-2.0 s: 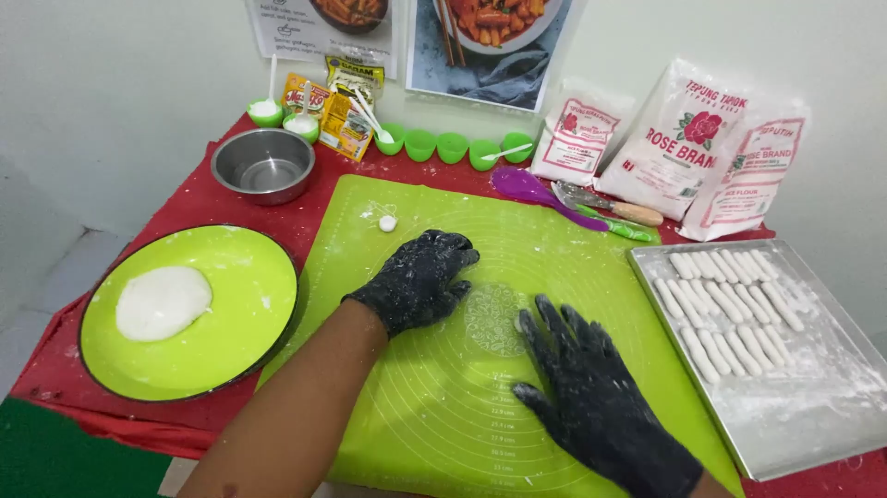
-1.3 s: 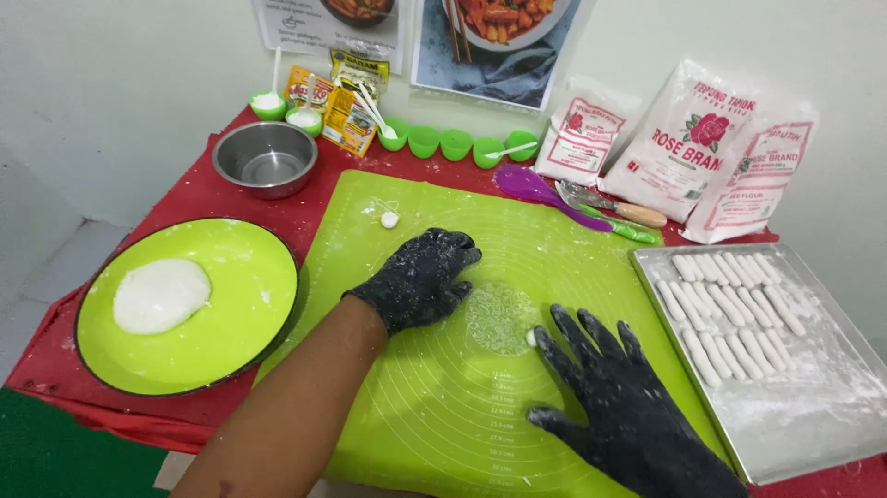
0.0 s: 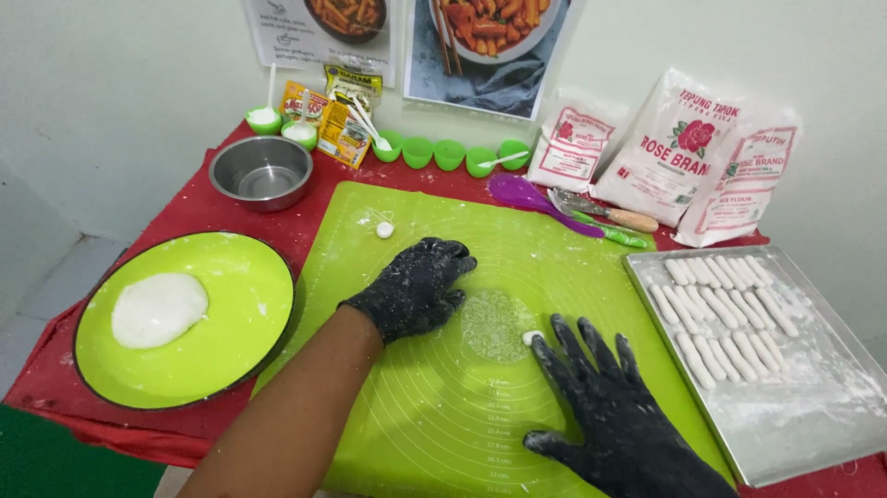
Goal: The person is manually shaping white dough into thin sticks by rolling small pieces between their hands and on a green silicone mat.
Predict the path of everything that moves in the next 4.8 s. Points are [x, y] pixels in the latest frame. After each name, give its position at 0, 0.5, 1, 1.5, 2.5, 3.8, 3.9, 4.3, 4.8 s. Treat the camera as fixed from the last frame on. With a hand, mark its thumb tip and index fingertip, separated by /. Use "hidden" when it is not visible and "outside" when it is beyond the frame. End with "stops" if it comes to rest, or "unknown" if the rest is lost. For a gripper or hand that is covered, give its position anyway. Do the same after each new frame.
white dough stick: [532, 338] hidden hidden hidden [527, 340] [512, 297] [506, 286] [514, 297] [525, 333]
right hand: [527, 441]/[534, 340] [473, 324]/[497, 253] [491, 370]/[510, 289] [497, 374]/[515, 294] [525, 439]/[532, 341] [483, 336]/[504, 259] [471, 309]/[492, 239] [489, 347]/[512, 269] [513, 421]/[528, 326]

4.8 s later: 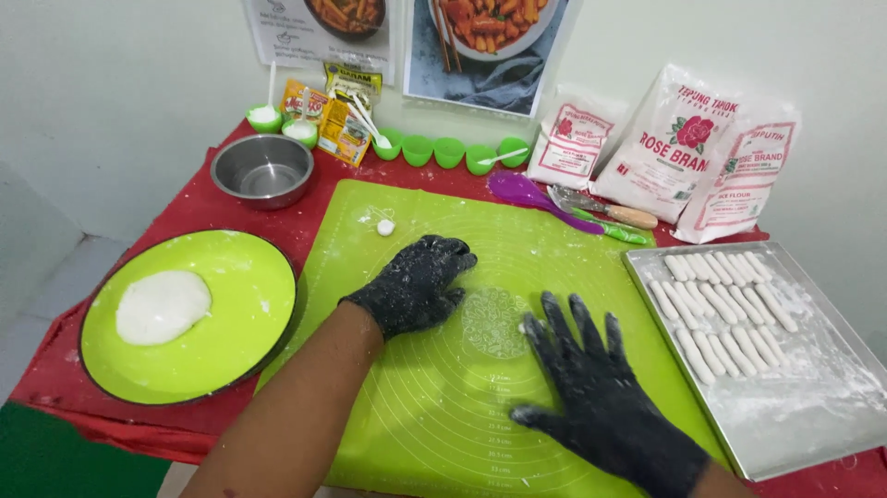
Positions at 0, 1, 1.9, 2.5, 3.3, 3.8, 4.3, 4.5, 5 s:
white dough stick: [524, 328] [526, 324] [514, 307] [516, 300] [530, 323] [520, 300] [510, 298] [527, 324] hidden
right hand: [513, 415]/[526, 321] [517, 436]/[534, 327] [497, 391]/[518, 297] [491, 353]/[512, 267] [534, 429]/[540, 327] [493, 346]/[518, 262] [492, 357]/[507, 269] [523, 434]/[533, 326] [471, 313]/[493, 241]

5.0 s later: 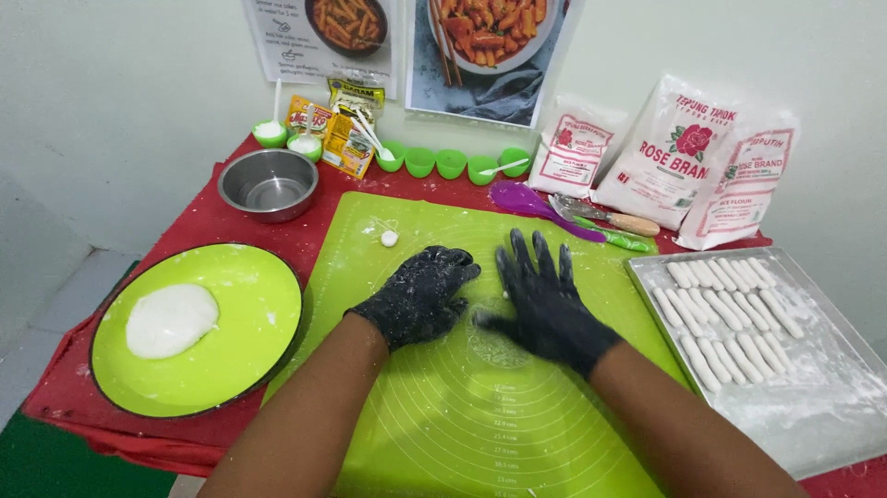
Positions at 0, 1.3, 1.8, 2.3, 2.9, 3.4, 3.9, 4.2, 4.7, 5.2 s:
white dough stick: hidden [510, 292] [536, 334] [516, 291] [540, 336] [524, 306] [527, 314] [528, 319] [531, 326] [640, 300]
right hand: [476, 323]/[496, 251] [480, 308]/[499, 236] [542, 447]/[555, 333] [488, 305]/[502, 240] [556, 442]/[559, 328] [502, 334]/[513, 260] [534, 321]/[510, 303] [530, 330]/[515, 298] [523, 332]/[523, 317] [665, 286]/[647, 275]

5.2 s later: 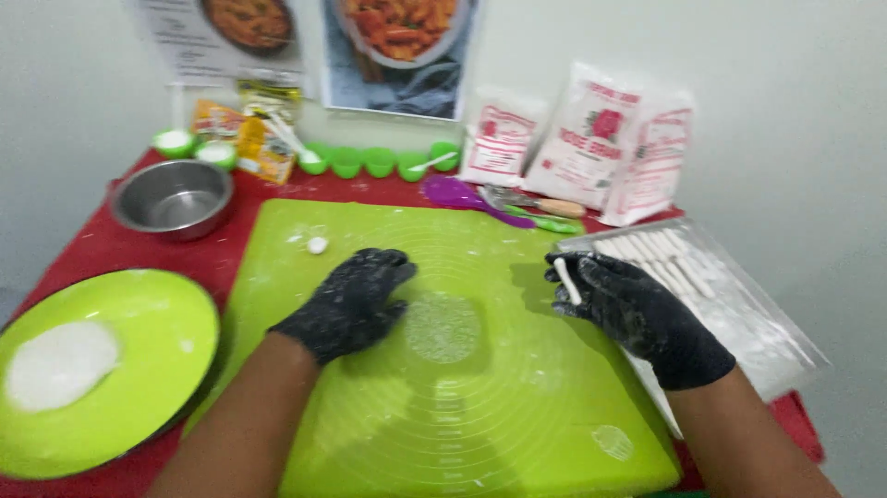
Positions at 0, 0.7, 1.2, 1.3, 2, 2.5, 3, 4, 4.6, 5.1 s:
white dough stick: [567, 281] [712, 231] [694, 235] [692, 236] [685, 236] [684, 237] [685, 236] [678, 241] stops
left hand: [404, 307]/[412, 269] [403, 306]/[417, 269] [404, 307]/[416, 269] [404, 308]/[416, 269] [403, 308]/[415, 271] [402, 309]/[413, 271] [402, 309]/[414, 271] [404, 309]/[415, 271] [303, 202]/[281, 154] [306, 196]/[277, 155]
right hand: [588, 265]/[572, 257] [707, 227]/[702, 218] [702, 232]/[685, 223] [699, 232]/[686, 225] [682, 232]/[685, 220] [688, 234]/[685, 226] [691, 232]/[685, 226] [698, 228]/[688, 218] [382, 271]/[364, 246] [308, 251]/[304, 228]

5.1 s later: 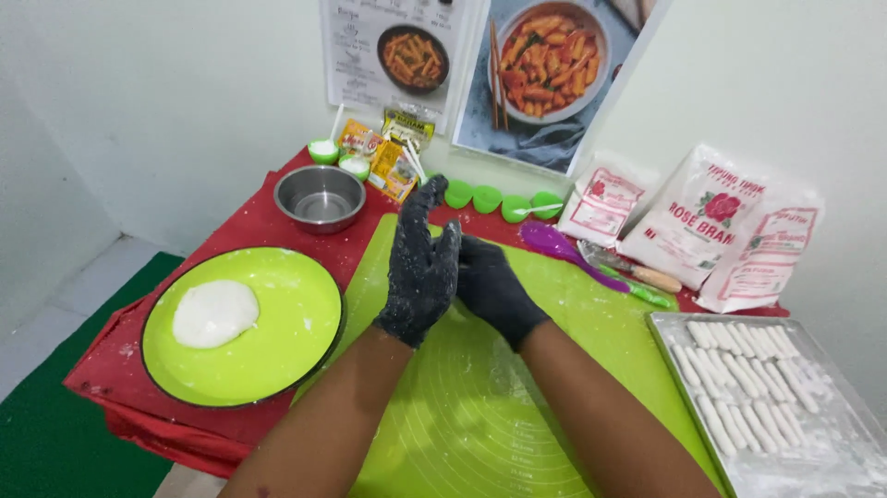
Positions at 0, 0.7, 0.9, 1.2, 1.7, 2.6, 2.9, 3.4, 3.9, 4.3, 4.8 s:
small white dough ball: hidden [545, 300] [544, 298] [545, 301] [536, 298] [542, 298] [533, 298] [538, 308] [544, 318] [550, 313] [492, 302]
left hand: [454, 219]/[440, 181] [553, 313]/[551, 288] [553, 308]/[552, 288] [559, 318]/[556, 287] [545, 310]/[541, 286] [541, 304]/[543, 286] [540, 302]/[539, 278] [538, 301]/[545, 281] [547, 314]/[554, 274] [545, 290]/[553, 272] [447, 236]/[521, 227]
right hand: [429, 265]/[428, 245] [551, 299]/[549, 286] [551, 305]/[546, 290] [555, 300]/[544, 289] [549, 308]/[550, 288] [551, 309]/[561, 296] [531, 328]/[550, 293] [538, 320]/[551, 303] [540, 322]/[542, 299] [538, 322]/[554, 301] [498, 315]/[495, 294]

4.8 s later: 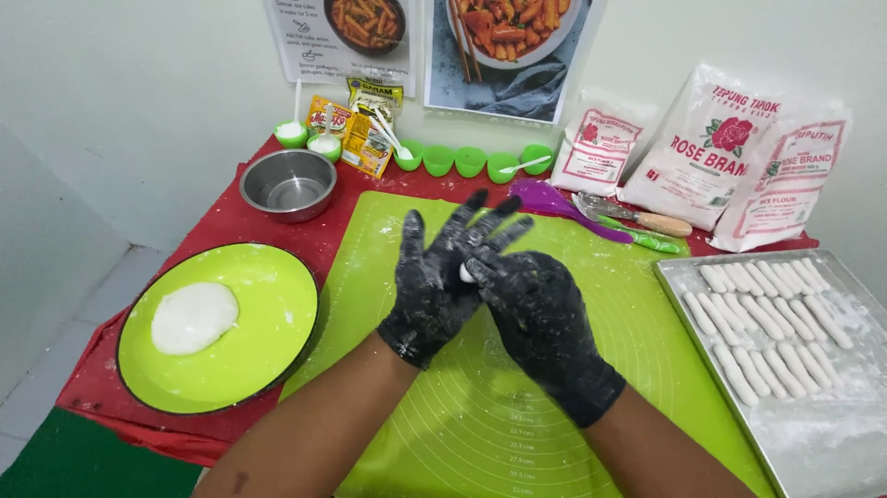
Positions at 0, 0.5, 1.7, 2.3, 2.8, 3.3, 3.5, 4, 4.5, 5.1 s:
small white dough ball: [468, 273] [446, 281] [459, 268] [453, 269] [460, 268] [450, 269] [452, 276] [466, 284] [481, 292] [532, 262]
left hand: [406, 208]/[488, 187] [378, 207]/[450, 173] [409, 212]/[473, 187] [396, 206]/[459, 177] [408, 208]/[472, 183] [396, 209]/[454, 181] [389, 210]/[447, 180] [418, 216]/[479, 196] [414, 208]/[471, 189] [525, 254]/[533, 234]
right hand: [470, 286]/[462, 264] [473, 322]/[443, 287] [461, 321]/[461, 264] [471, 318]/[467, 270] [474, 314]/[470, 266] [463, 322]/[457, 272] [475, 313]/[454, 276] [474, 313]/[454, 282] [473, 301]/[477, 276] [528, 268]/[530, 237]

